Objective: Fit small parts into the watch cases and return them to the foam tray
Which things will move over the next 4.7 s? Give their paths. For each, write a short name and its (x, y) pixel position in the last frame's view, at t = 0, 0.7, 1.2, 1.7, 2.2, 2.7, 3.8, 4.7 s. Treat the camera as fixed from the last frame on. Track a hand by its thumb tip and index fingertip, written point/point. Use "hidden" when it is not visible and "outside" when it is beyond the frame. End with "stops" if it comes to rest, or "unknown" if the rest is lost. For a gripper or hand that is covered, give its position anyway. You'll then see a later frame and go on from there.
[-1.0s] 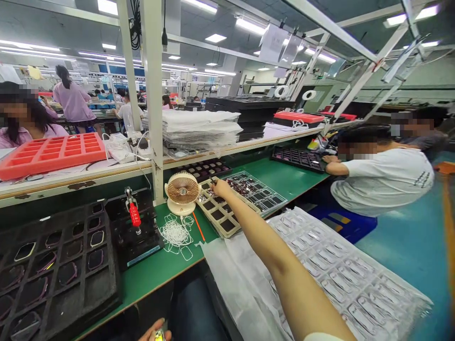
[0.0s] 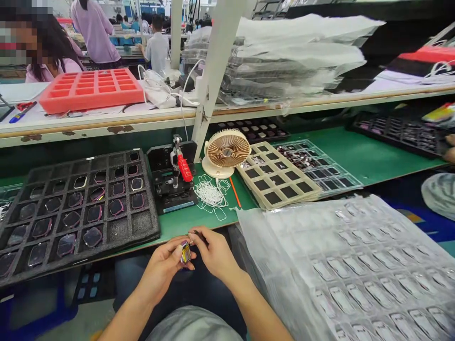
purple watch case: (186, 253) (189, 240) (187, 247) (208, 271) (232, 282) (230, 292) (201, 276) (194, 267)
black tweezers: (200, 237) (211, 260) (205, 260) (232, 282) (350, 312) (359, 312) hidden (211, 303)
purple watch back cover: hidden hidden hidden hidden hidden (336, 299) (209, 263) (196, 265)
left hand: (184, 246)/(192, 241) (185, 239)/(184, 232) (190, 254)/(182, 240) (207, 275)/(200, 255) (231, 275)/(227, 262) (230, 289)/(229, 275) (197, 278)/(199, 260) (197, 279)/(193, 253)
right hand: (192, 235)/(188, 236) (202, 254)/(195, 249) (196, 257)/(191, 251) (219, 291)/(220, 268) (339, 311)/(341, 308) (324, 294)/(326, 296) (212, 274)/(210, 267) (212, 281)/(196, 270)

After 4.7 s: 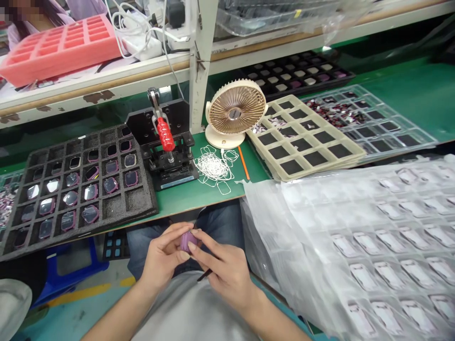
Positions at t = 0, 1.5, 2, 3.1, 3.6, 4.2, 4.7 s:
purple watch case: (188, 242) (184, 225) (186, 191) (175, 171) hidden hidden hidden
purple watch case: hidden hidden hidden (198, 169) (186, 179) (137, 197) (137, 197)
black tweezers: (204, 276) (197, 222) hidden hidden hidden hidden hidden
red toggle press lever: (165, 134) (165, 134) (165, 132) (141, 67) (141, 67) (141, 67) (156, 97)
purple watch back cover: (190, 241) (184, 223) (186, 190) (175, 171) hidden hidden hidden
left hand: (188, 254)/(186, 229) (177, 226)/(186, 219) (185, 190)/(191, 187) (169, 177)/(177, 167) (179, 180)/(177, 164) (181, 178)/(174, 164) (129, 227)/(130, 213)
right hand: (207, 255)/(189, 246) (191, 205)/(200, 225) (170, 136)/(145, 114) (194, 178)/(196, 166) (178, 190)/(178, 176) (157, 63)/(162, 76) (135, 113)/(132, 71)

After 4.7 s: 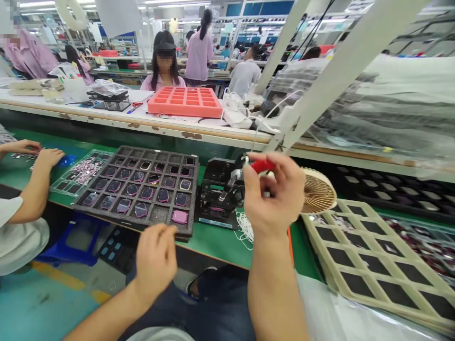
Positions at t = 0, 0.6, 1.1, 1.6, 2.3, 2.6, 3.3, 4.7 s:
purple watch case: (140, 210) (140, 209) (139, 208) (139, 208) (202, 260) (194, 250) (203, 259) (207, 268)
black tweezers: hidden hidden (241, 250) (251, 256) (224, 263) (220, 267) (237, 290) (273, 245)
red toggle press lever: (262, 166) (245, 186) stops
left hand: (170, 239)/(177, 228) (148, 213)/(147, 206) (141, 211)/(145, 199) (142, 210)/(144, 203) (200, 272)/(200, 243) (197, 247)/(195, 237) (211, 257)/(210, 247) (213, 264)/(215, 256)
right hand: (247, 171)/(264, 152) (253, 232)/(247, 237) (260, 240)/(241, 240) (263, 243)/(244, 244) (212, 253)/(210, 269) (211, 255)/(201, 260) (217, 273)/(218, 269) (269, 239)/(267, 234)

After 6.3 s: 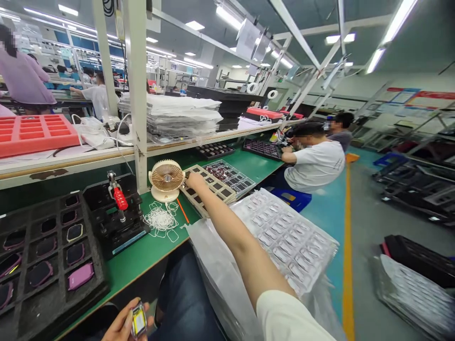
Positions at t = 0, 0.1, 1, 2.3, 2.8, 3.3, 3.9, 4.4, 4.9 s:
purple watch case: hidden hidden (116, 290) (117, 295) (126, 292) (163, 295) (173, 298) (149, 302) (144, 296)
black tweezers: hidden hidden (148, 278) (143, 289) (156, 297) (254, 249) (192, 278) (180, 274) (170, 312)
purple watch back cover: hidden hidden hidden hidden hidden hidden (176, 280) (157, 281) (146, 294)
right hand: (186, 177)/(190, 174) (189, 175)/(193, 173) (133, 280)/(133, 299) (118, 304)/(129, 302) (144, 302)/(152, 312) (251, 253)/(254, 254) (179, 274)/(182, 284) (162, 283)/(161, 285) (155, 305)/(148, 299)

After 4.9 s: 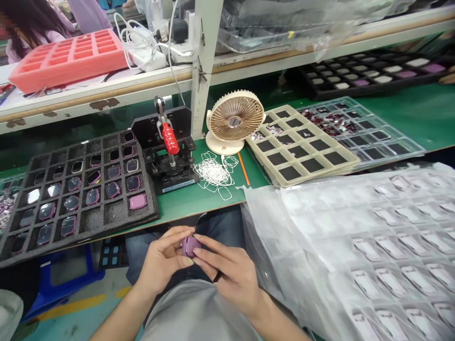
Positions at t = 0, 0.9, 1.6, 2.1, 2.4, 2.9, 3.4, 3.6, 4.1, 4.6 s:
purple watch case: hidden hidden hidden hidden hidden (168, 174) (171, 172) (195, 173) (128, 210) (112, 214)
purple watch case: (189, 246) (187, 245) (188, 240) (187, 236) (190, 198) (185, 202) (181, 205) (181, 175) hidden hidden
black tweezers: (217, 276) (195, 231) (211, 236) (203, 223) (203, 215) (203, 201) (203, 188) (203, 181) (193, 154) (171, 94)
purple watch back cover: hidden hidden hidden hidden hidden (168, 174) (171, 172) (195, 172) (128, 209) (112, 214)
purple watch back cover: (191, 245) (187, 243) (189, 239) (187, 235) (190, 197) (185, 201) (181, 205) (181, 175) hidden hidden
left hand: (191, 261)/(189, 232) (184, 245)/(181, 231) (191, 248)/(186, 226) (182, 235)/(190, 228) (188, 202)/(193, 198) (183, 202)/(189, 199) (178, 212)/(182, 201) (176, 184)/(183, 174) (179, 182)/(175, 168) (181, 182)/(177, 169)
right hand: (200, 259)/(193, 252) (192, 252)/(191, 242) (194, 235)/(202, 251) (191, 218)/(199, 240) (188, 161)/(187, 134) (183, 156)/(179, 155) (177, 175)/(171, 168) (197, 179)/(192, 167) (133, 210)/(127, 200) (138, 91)/(144, 95)

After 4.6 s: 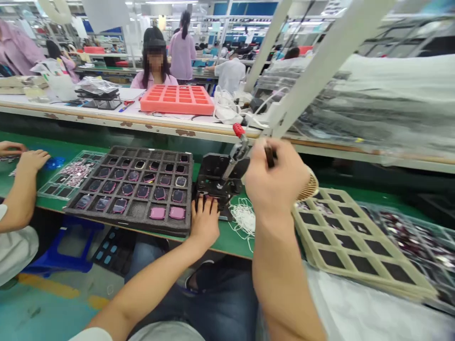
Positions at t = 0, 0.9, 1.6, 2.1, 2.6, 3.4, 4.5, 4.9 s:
purple watch case: (119, 206) hidden (144, 219) (183, 241) (185, 241) (191, 248) (215, 275) (205, 283)
black tweezers: (270, 155) hidden (225, 248) (215, 274) (217, 275) (225, 281) (361, 212) hidden
left hand: (218, 214)/(219, 201) (125, 207)/(126, 198) (143, 215)/(149, 206) (191, 241)/(190, 229) (193, 245)/(192, 230) (192, 239)/(198, 234) (212, 268)/(216, 259) (205, 273)/(209, 270)
right hand: (248, 145)/(244, 146) (246, 190)/(251, 182) (217, 245)/(208, 239) (193, 259)/(191, 248) (197, 260)/(192, 250) (203, 262)/(200, 257) (344, 209)/(347, 217) unknown

